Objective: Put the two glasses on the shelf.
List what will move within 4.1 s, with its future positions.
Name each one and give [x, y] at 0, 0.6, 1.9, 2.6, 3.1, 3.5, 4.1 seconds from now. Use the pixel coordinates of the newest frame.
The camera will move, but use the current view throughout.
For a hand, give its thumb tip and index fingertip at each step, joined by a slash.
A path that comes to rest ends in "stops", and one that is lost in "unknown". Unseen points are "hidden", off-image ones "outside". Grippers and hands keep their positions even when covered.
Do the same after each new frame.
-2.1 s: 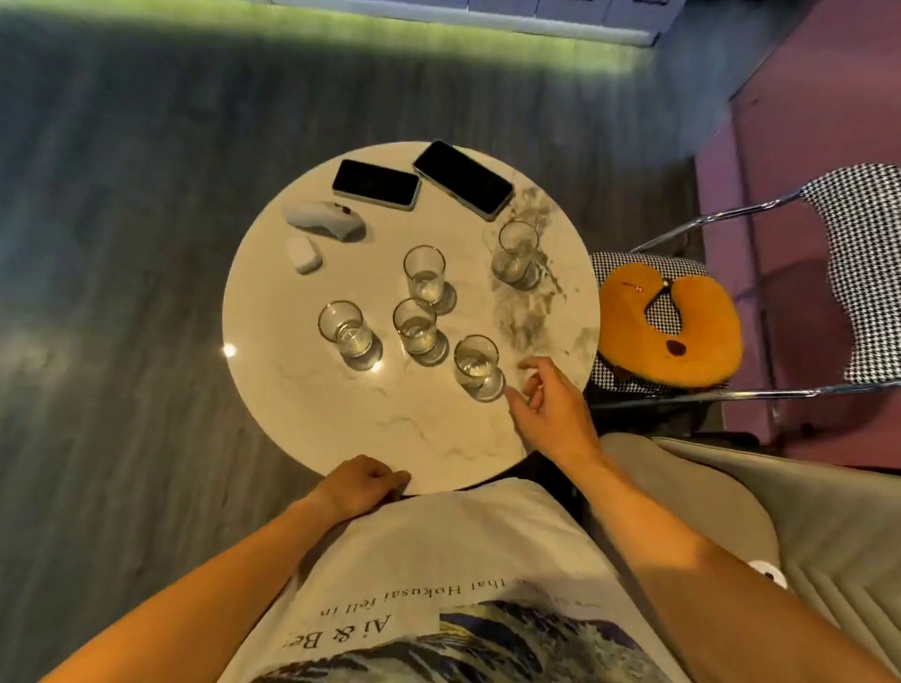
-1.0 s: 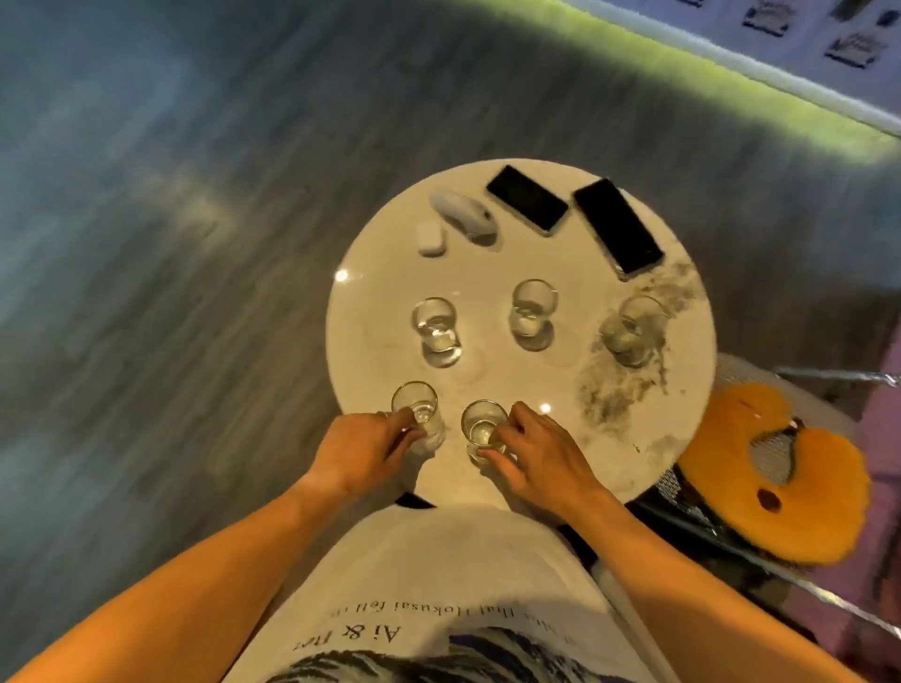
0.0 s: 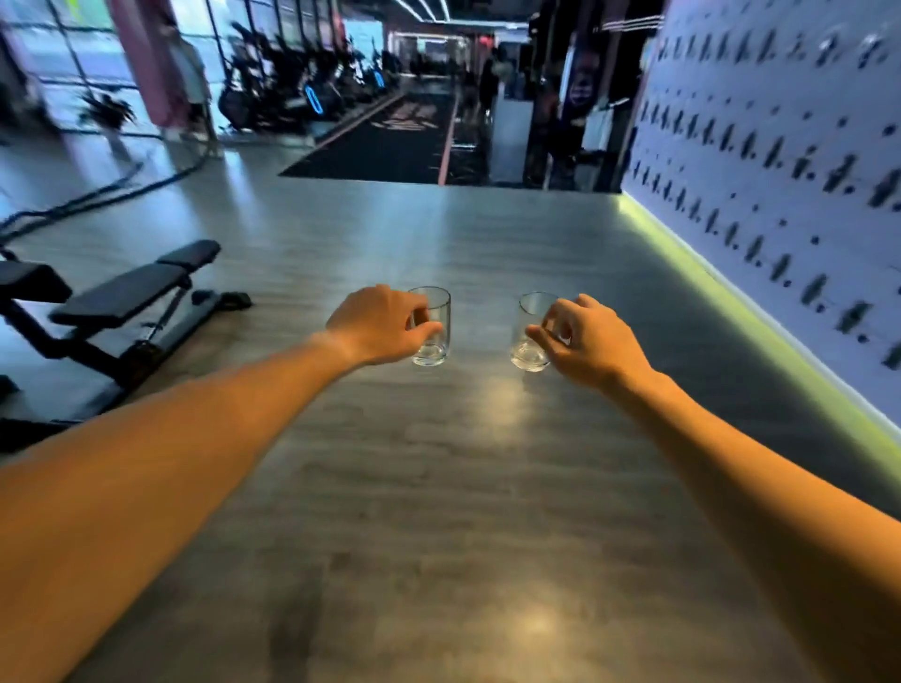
clear drinking glass: [429, 327] [180, 222] outside hidden hidden hidden hidden
clear drinking glass: [534, 332] [265, 212] outside hidden hidden hidden hidden
left hand: [432, 323]/[414, 327] [177, 215]/[160, 223] outside unknown
right hand: [522, 326]/[540, 332] [248, 207]/[263, 211] outside unknown

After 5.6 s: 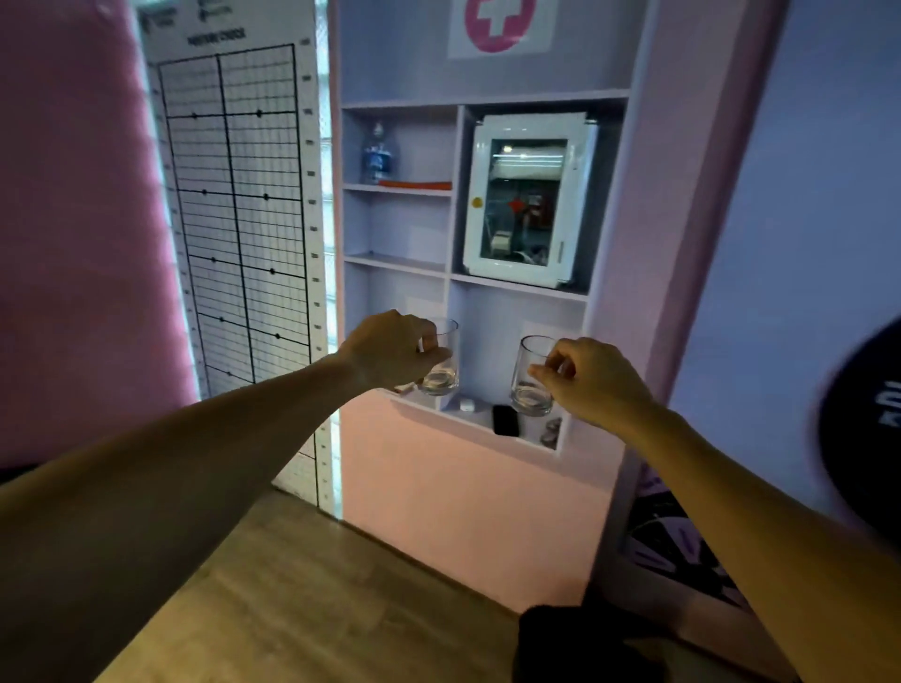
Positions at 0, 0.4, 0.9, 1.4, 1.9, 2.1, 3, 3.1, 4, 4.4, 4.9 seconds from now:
clear drinking glass: [438, 358] [393, 296] [370, 258] [348, 236] [356, 237] [360, 237] [361, 233] [361, 233] hidden hidden hidden
clear drinking glass: [534, 376] [453, 307] [409, 263] [381, 242] [380, 243] [381, 242] [376, 235] hidden hidden hidden hidden
left hand: [445, 352]/[419, 362] [397, 294]/[383, 298] [370, 257]/[359, 261] [349, 237]/[345, 240] [362, 238]/[356, 240] [365, 237]/[359, 237] [364, 237]/[356, 225] [353, 237]/[345, 227] [268, 624]/[269, 632] [162, 632]/[163, 636] outside
right hand: [531, 369]/[547, 379] [450, 302]/[461, 307] [408, 258]/[415, 261] [378, 237]/[386, 240] [377, 238]/[384, 240] [381, 238]/[385, 233] [379, 229]/[379, 222] [365, 227]/[366, 222] [354, 505]/[356, 508] [237, 512]/[237, 514] [83, 526]/[88, 526]

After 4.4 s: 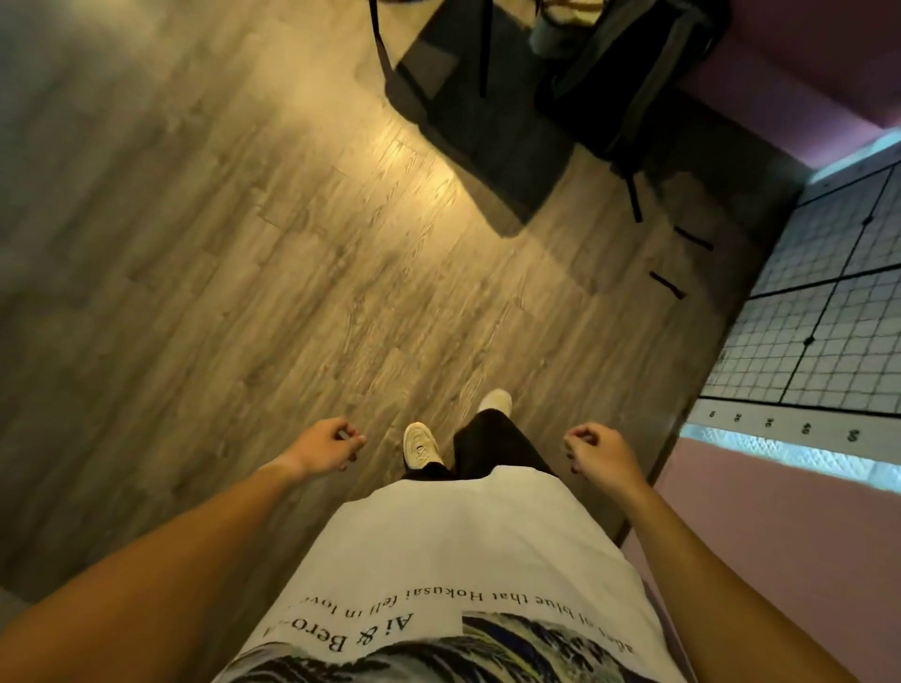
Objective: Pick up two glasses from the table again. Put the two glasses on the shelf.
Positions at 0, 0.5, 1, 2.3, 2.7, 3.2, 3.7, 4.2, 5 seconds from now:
left hand: [361, 432]/[353, 438] [320, 193]/[318, 205] outside outside outside outside outside outside outside
right hand: [565, 433]/[560, 436] [529, 207]/[529, 214] outside outside outside outside outside outside outside

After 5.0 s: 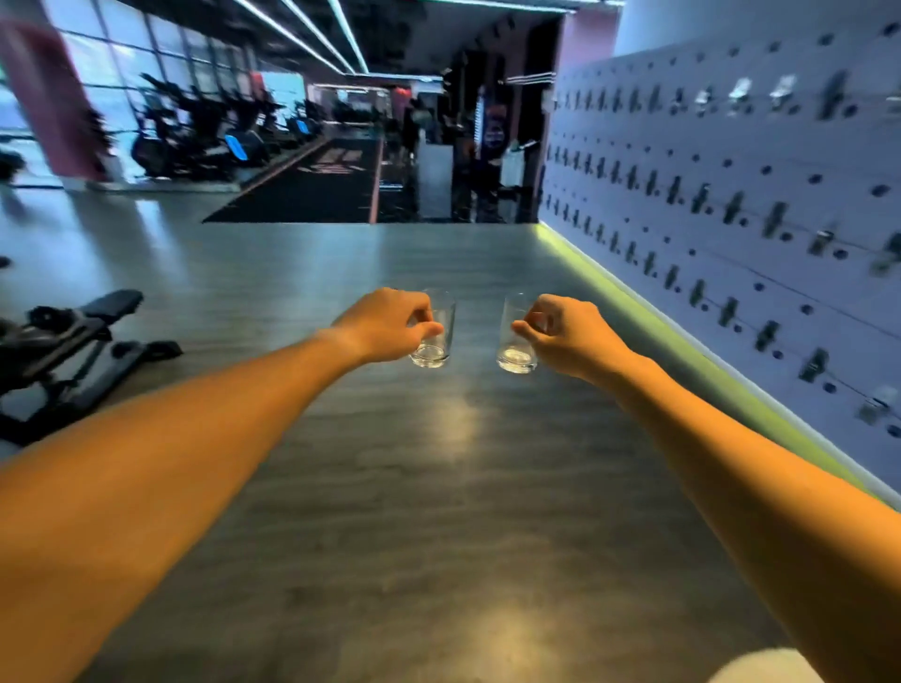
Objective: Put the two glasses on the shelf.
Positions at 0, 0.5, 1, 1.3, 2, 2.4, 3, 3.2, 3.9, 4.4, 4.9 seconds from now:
clear drinking glass: [432, 334] [90, 290] outside outside hidden hidden hidden hidden hidden hidden hidden
clear drinking glass: [520, 335] [189, 267] outside outside outside hidden hidden hidden hidden hidden hidden
left hand: [428, 327]/[415, 329] [100, 287]/[86, 291] outside outside unknown
right hand: [502, 320]/[519, 327] [180, 259]/[196, 262] outside outside outside unknown

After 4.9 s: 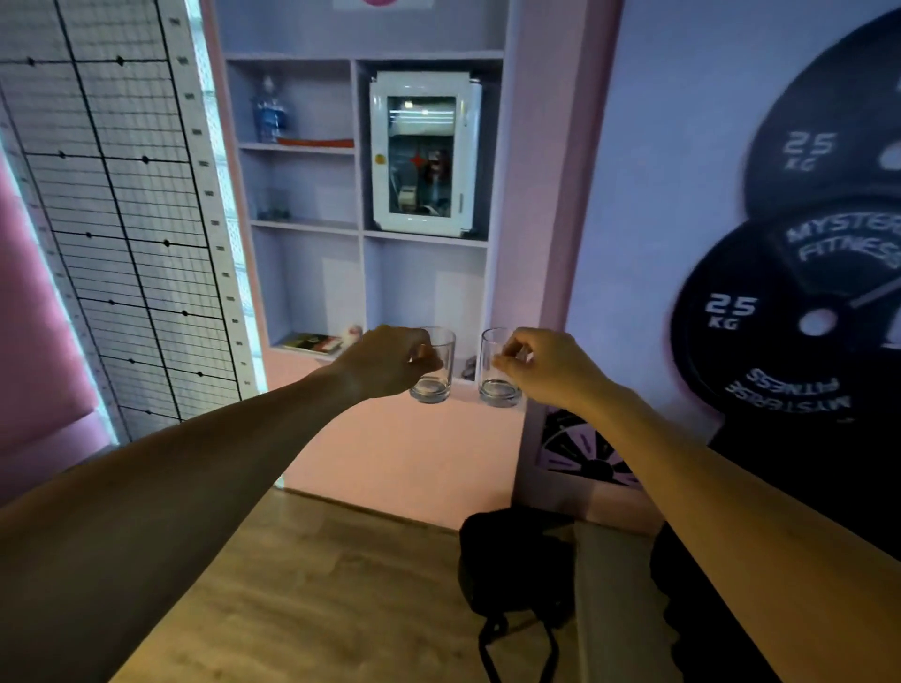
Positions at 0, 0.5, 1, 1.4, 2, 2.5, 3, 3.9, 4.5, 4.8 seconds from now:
clear drinking glass: [432, 366] [371, 288] [314, 266] [273, 234] [276, 207] [277, 205] [275, 203] [282, 205] hidden hidden
clear drinking glass: [500, 368] [416, 285] [348, 266] [304, 230] [301, 204] [300, 204] [296, 203] [295, 203] hidden hidden
left hand: [438, 361]/[419, 366] [374, 283]/[360, 286] [316, 263]/[304, 266] [275, 232]/[267, 234] [277, 203]/[273, 205] [278, 201]/[274, 200] [282, 207]/[270, 186] [286, 210]/[280, 208] [221, 289]/[216, 290] [207, 445]/[204, 450]
right hand: [493, 356]/[502, 362] [412, 278]/[417, 281] [343, 259]/[347, 262] [301, 224]/[305, 226] [297, 199]/[301, 202] [296, 198]/[301, 191] [296, 196]/[303, 190] [292, 201]/[291, 192] [246, 278]/[247, 275] [252, 394]/[250, 396]

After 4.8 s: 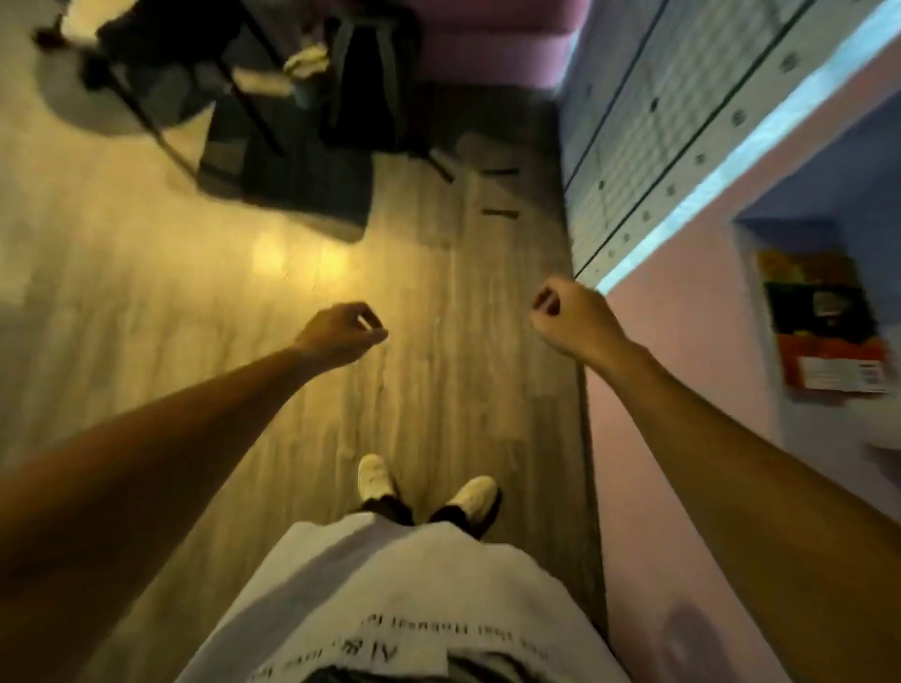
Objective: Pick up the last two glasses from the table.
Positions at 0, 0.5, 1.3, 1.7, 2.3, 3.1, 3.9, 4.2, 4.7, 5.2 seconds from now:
left hand: [388, 334]/[381, 336] [267, 470]/[262, 478] [120, 243]/[117, 243] [38, 155]/[39, 157] outside outside outside outside outside outside
right hand: [538, 318]/[536, 314] [426, 436]/[425, 437] [257, 176]/[262, 182] [161, 96]/[169, 102] outside outside outside outside outside outside

